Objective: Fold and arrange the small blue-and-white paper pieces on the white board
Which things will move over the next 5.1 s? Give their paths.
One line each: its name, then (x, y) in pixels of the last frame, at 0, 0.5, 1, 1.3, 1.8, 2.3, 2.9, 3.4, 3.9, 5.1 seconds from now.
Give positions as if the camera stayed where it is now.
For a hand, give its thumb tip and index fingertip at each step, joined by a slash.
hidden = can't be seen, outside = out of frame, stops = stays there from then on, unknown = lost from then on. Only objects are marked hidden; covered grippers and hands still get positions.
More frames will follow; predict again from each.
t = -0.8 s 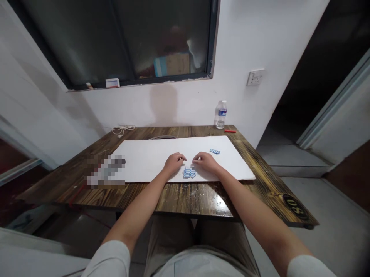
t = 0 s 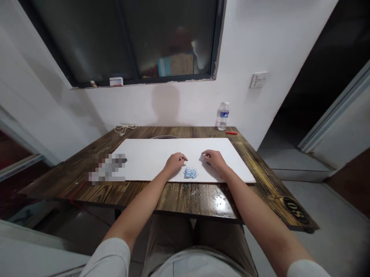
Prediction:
pile of blue-and-white paper pieces: (190, 174) (190, 174) (190, 174) (190, 174) (190, 174) (192, 173) (204, 162) (184, 157) (196, 163) (192, 154)
left hand: (182, 161)/(187, 162) (182, 160)/(187, 162) (183, 161)/(188, 162) (183, 161)/(187, 162) (183, 159)/(188, 159) (190, 180)/(197, 177) (203, 170)/(207, 167) (193, 160)/(189, 150) (193, 172)/(199, 170) (206, 163)/(204, 151)
right hand: (206, 157)/(201, 155) (199, 163)/(198, 159) (211, 166)/(210, 161) (207, 163)/(207, 159) (193, 161)/(192, 160) (201, 153)/(199, 156) (211, 147)/(208, 150) (208, 147)/(206, 150) (211, 146)/(208, 149) (212, 146)/(209, 148)

